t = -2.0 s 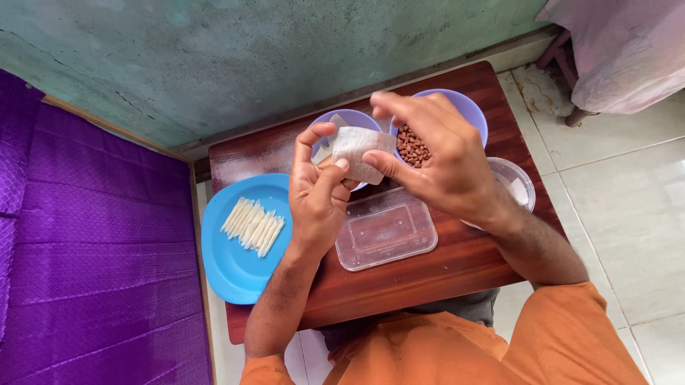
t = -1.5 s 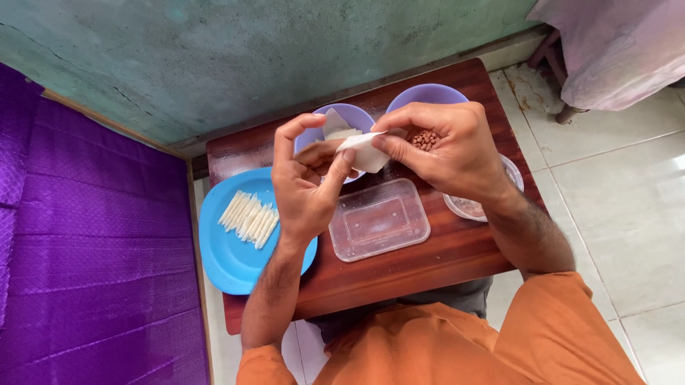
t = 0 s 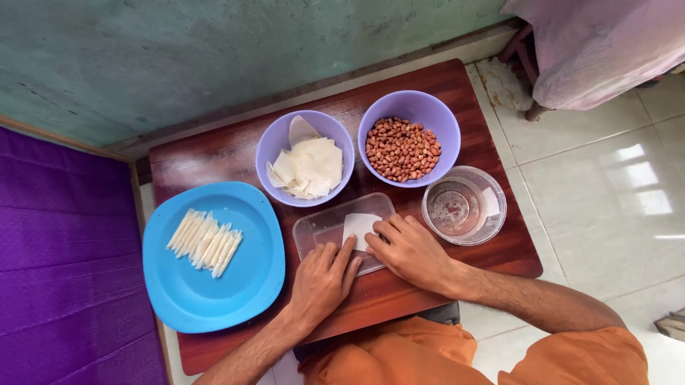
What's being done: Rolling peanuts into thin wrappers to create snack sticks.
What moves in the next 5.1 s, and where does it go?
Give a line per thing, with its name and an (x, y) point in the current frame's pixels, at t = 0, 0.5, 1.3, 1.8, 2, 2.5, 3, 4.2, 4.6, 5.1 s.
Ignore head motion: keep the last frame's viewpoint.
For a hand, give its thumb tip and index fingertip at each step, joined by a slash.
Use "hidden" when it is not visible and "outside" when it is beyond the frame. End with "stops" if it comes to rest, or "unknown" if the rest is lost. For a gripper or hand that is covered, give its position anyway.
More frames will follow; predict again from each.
thin white pastry wrapper: (361, 230) (364, 229) (372, 239) stops
left hand: (358, 256)/(351, 235) (359, 254)/(351, 228) (378, 159)/(378, 144) (386, 145)/(393, 130) (377, 135)/(387, 125) (391, 170)/(396, 130) (385, 144)/(388, 136) (387, 133)/(391, 119) (380, 132)/(382, 123) (375, 125)/(373, 123)
right hand: (370, 247)/(370, 235) (377, 254)/(376, 243) (403, 159)/(398, 147) (421, 178)/(422, 155) (407, 170)/(408, 144) (424, 122)/(413, 113) (442, 121)/(425, 116) (434, 136)/(424, 132) (421, 140)/(414, 137) (395, 145)/(397, 139)

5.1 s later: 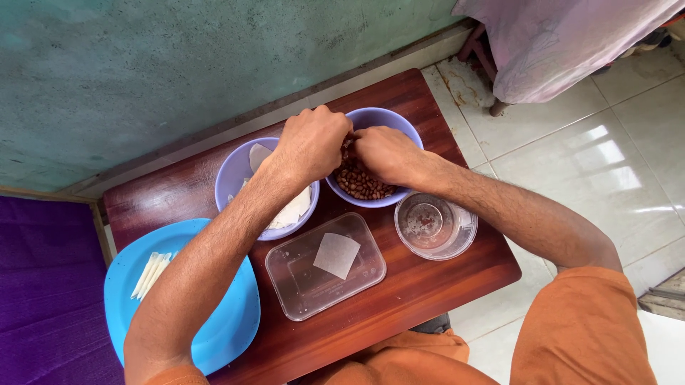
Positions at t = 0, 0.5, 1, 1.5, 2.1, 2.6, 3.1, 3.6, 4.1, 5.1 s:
left hand: (332, 145)/(330, 143) (327, 153)/(329, 145) (351, 160)/(350, 154) (355, 150)/(358, 143) (351, 150)/(357, 137) (340, 158)/(344, 147) (332, 161)/(334, 152) (346, 161)/(346, 163) (332, 166)/(337, 158) (309, 265)/(311, 267)
right hand: (358, 161)/(360, 155) (375, 152)/(370, 148) (377, 145)/(369, 139) (393, 138)/(380, 133) (384, 148)/(379, 145) (383, 155)/(374, 153) (378, 167)/(374, 161) (373, 154)/(369, 152) (360, 156)/(362, 153) (326, 265)/(319, 263)

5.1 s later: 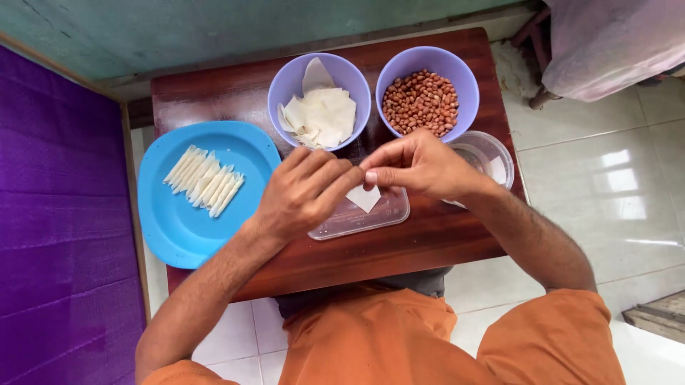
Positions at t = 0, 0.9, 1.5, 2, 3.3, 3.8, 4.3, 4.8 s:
thin white pastry wrapper: (364, 197) (353, 195) (350, 195) (349, 188) (344, 190) (351, 183) stops
clear rectangular plastic lid: (356, 203) (356, 203) (353, 201) (353, 201) (346, 198) (348, 191) stops
left hand: (361, 168)/(361, 172) (340, 212)/(340, 203) (343, 212)/(341, 207) (341, 208)/(343, 200) (349, 218)/(347, 209) (349, 204)/(352, 198) stops
right hand: (370, 178)/(362, 175) (372, 208)/(368, 205) (371, 205)/(365, 200) (357, 209)/(355, 205) (355, 210)/(358, 208) (365, 191)/(362, 189) (360, 200)/(360, 198) (359, 202)/(360, 202)

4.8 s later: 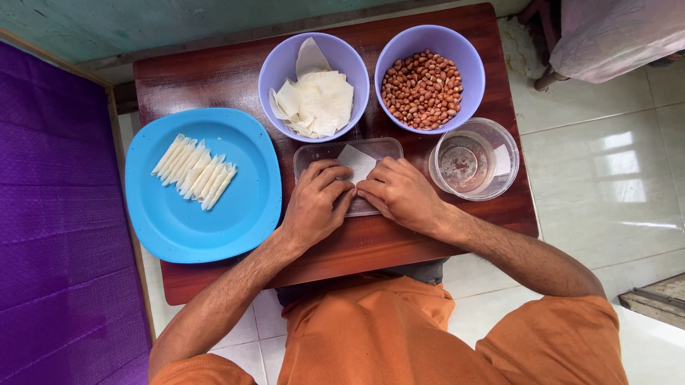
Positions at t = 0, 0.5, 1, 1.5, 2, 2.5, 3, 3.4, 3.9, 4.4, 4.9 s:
right hand: (361, 189)/(362, 188) (361, 193)/(364, 189) (359, 189)/(365, 189) (361, 192)/(364, 190) (360, 186)/(362, 185) (362, 185)/(362, 184) (361, 184)/(363, 182) (360, 182)/(360, 180) (364, 176)/(361, 172) (360, 180)/(362, 179) (360, 183)/(363, 184)

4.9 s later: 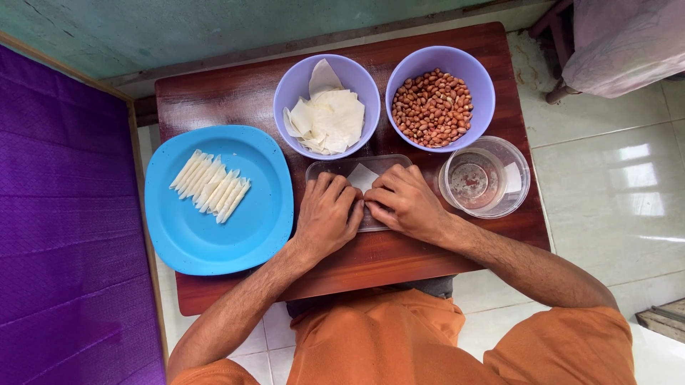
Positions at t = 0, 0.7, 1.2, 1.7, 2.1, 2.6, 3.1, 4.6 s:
left hand: (359, 198)/(356, 198) (359, 197)/(358, 195) (359, 196)/(359, 193) (360, 198)/(361, 190) (360, 193)/(359, 191) (362, 194)/(361, 191) (360, 192)/(361, 185) (358, 189)/(359, 186)
right hand: (368, 198)/(370, 199) (368, 196)/(370, 195) (366, 196)/(370, 191) (370, 192)/(371, 191) (370, 190)/(371, 191) (373, 190)/(374, 190) (372, 188)/(373, 187) (369, 186)/(368, 181)

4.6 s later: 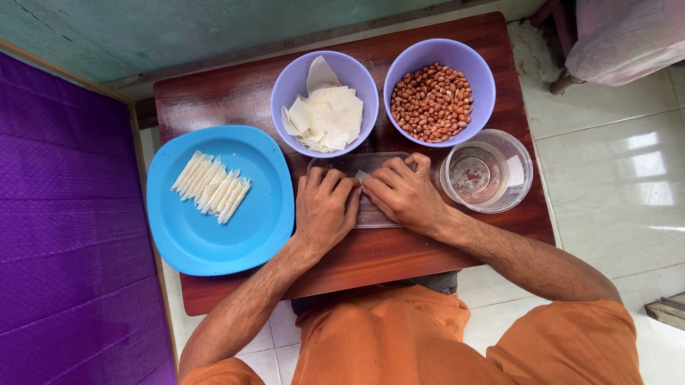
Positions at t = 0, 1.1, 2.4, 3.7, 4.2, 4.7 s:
thin white pastry wrapper: (361, 179) (359, 190) (224, 240) (179, 232) (189, 220) (196, 219)
left hand: (356, 187)/(357, 184) (359, 191)/(357, 185) (242, 243)/(222, 216) (182, 243)/(164, 229) (187, 226)/(180, 224) (185, 225)/(185, 226)
right hand: (367, 184)/(365, 180) (367, 188)/(368, 184) (239, 233)/(230, 233) (194, 221)/(194, 226) (200, 211)/(199, 214) (206, 208)/(203, 210)

